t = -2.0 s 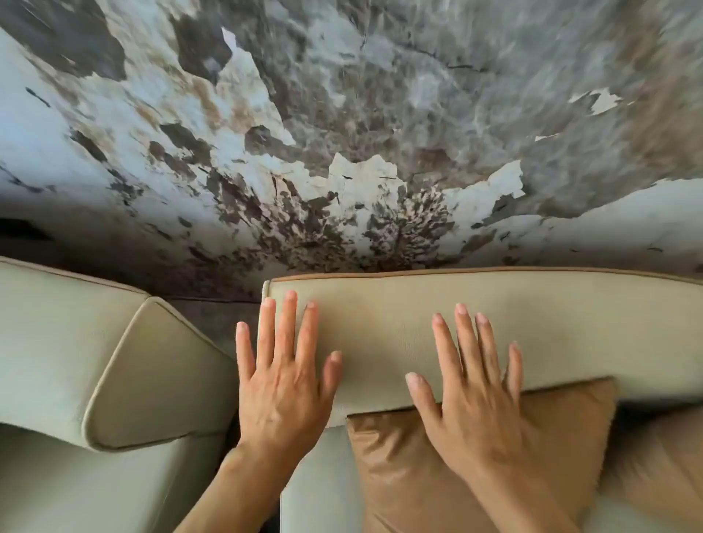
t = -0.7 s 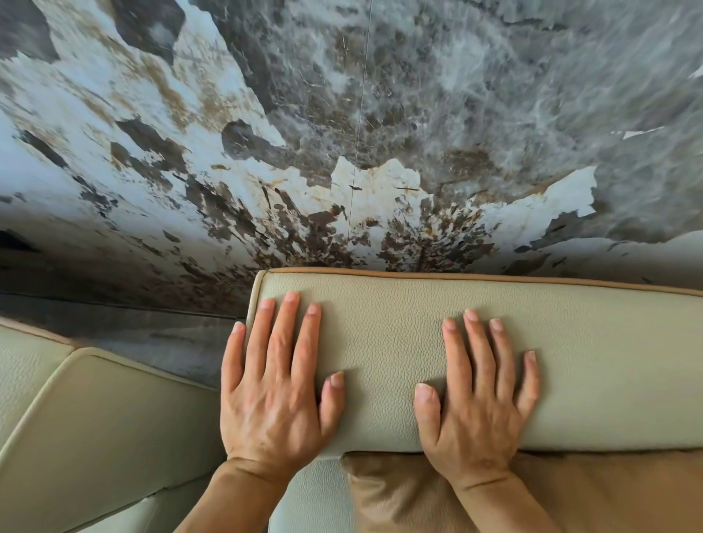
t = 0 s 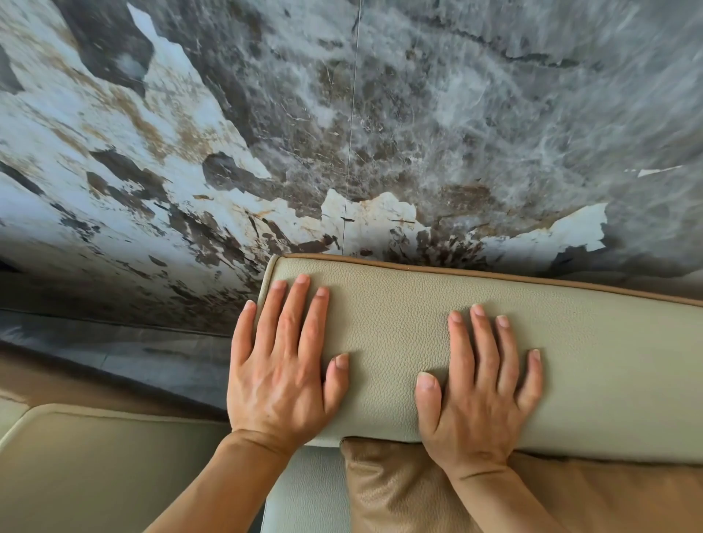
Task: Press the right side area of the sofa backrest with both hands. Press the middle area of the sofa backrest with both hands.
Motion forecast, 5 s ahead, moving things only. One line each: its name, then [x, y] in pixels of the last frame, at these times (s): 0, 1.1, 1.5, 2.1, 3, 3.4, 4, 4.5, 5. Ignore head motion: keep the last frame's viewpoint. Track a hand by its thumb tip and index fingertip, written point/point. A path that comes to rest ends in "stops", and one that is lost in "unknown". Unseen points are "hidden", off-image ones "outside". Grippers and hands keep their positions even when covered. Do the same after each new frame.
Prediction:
beige leather chaise sofa section: [505, 412] [496, 351] [508, 352] [555, 495] stops
left hand: [337, 344]/[313, 285] [358, 287]/[335, 238] [359, 288]/[337, 240] [324, 311]/[307, 233] unknown
right hand: [431, 361]/[467, 308] [441, 307]/[474, 265] [443, 305]/[476, 263] [433, 350]/[491, 293] unknown

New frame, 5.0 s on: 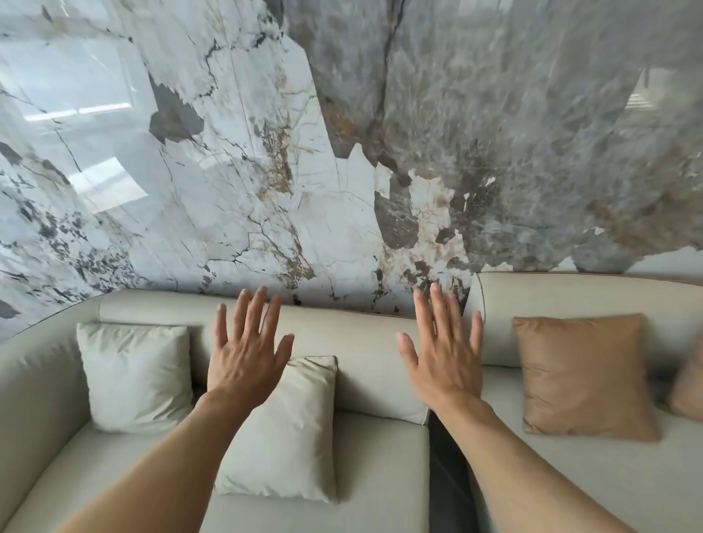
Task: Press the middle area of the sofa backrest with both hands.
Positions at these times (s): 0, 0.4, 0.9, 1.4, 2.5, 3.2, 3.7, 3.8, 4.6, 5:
beige leather sofa with curved armrest: [198, 440] [198, 440] [198, 440] [289, 388] [310, 382] [313, 369] [313, 362] [313, 362] [315, 359] [318, 359]
left hand: [294, 332]/[277, 293] [278, 317]/[274, 291] [320, 342]/[317, 319] [337, 336]/[337, 318] [341, 324]/[339, 308] [344, 311]/[341, 295] [346, 304]/[342, 289] [346, 303]/[342, 288] [347, 297]/[343, 282] [347, 297]/[343, 283]
right hand: [407, 331]/[425, 292] [352, 333]/[371, 304] [362, 349]/[375, 327] [376, 345]/[389, 327] [380, 330]/[392, 315] [382, 313]/[392, 298] [382, 305]/[391, 291] [382, 304]/[391, 289] [383, 297]/[390, 282] [382, 298]/[390, 283]

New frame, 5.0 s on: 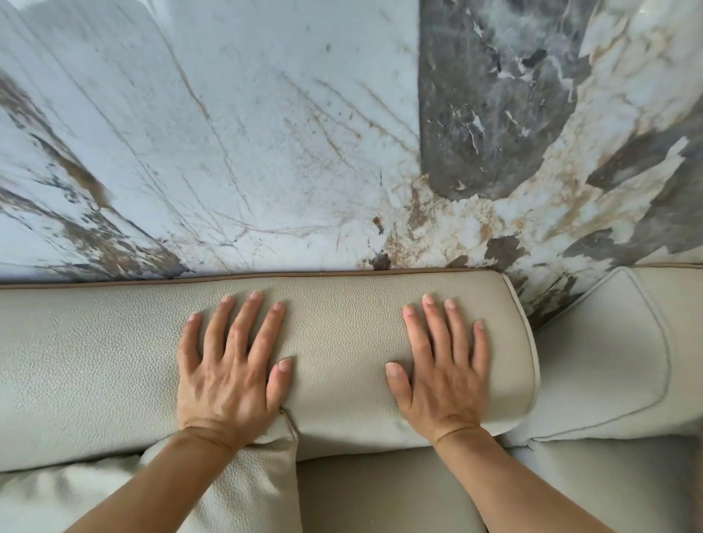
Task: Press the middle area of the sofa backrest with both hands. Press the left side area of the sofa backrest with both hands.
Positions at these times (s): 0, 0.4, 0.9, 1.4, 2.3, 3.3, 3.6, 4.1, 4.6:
beige leather sofa with curved armrest: [231, 423] outside stops
left hand: [282, 351]/[271, 301] [288, 377]/[269, 314] outside unknown
right hand: [393, 352]/[414, 302] [399, 374]/[418, 314] outside/[486, 462] unknown

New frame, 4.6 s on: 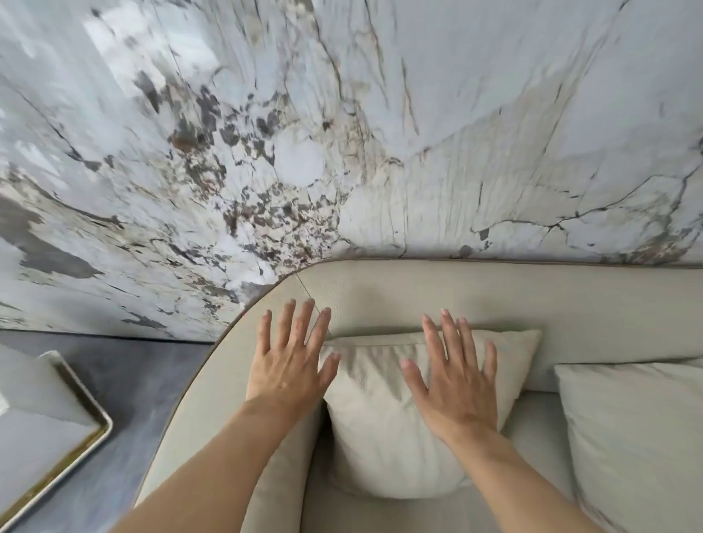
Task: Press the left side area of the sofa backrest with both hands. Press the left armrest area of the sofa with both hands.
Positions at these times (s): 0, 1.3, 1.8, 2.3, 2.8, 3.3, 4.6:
beige leather sofa with curved armrest: [516, 418] [474, 383] [483, 469] stops
left hand: [333, 355]/[317, 323] [354, 314]/[344, 280] [351, 316]/[341, 289] [290, 349]/[279, 313] [104, 311]/[127, 210] [113, 357]/[142, 183] outside/[144, 341]
right hand: [410, 358]/[429, 312] [390, 316]/[411, 284] [397, 319]/[411, 286] [400, 343]/[421, 293] [323, 333]/[396, 206] outside unknown

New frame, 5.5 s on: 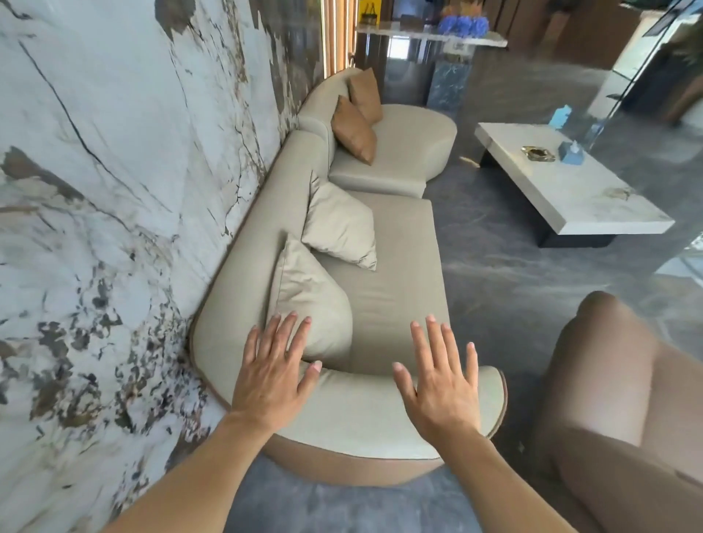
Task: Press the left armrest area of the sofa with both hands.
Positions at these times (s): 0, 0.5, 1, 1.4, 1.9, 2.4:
beige leather sofa with curved armrest: [351, 308] [351, 308] [339, 335] [340, 338] [344, 325] [346, 313]
left hand: [317, 364]/[306, 324] [329, 422]/[323, 390] [326, 423]/[323, 389] [326, 415]/[326, 382] [330, 391]/[329, 362] [336, 365]/[334, 340]
right hand: [401, 365]/[420, 323] [371, 434]/[382, 400] [369, 429]/[381, 402] [370, 421]/[382, 395] [373, 396]/[384, 373] [375, 370]/[385, 350]

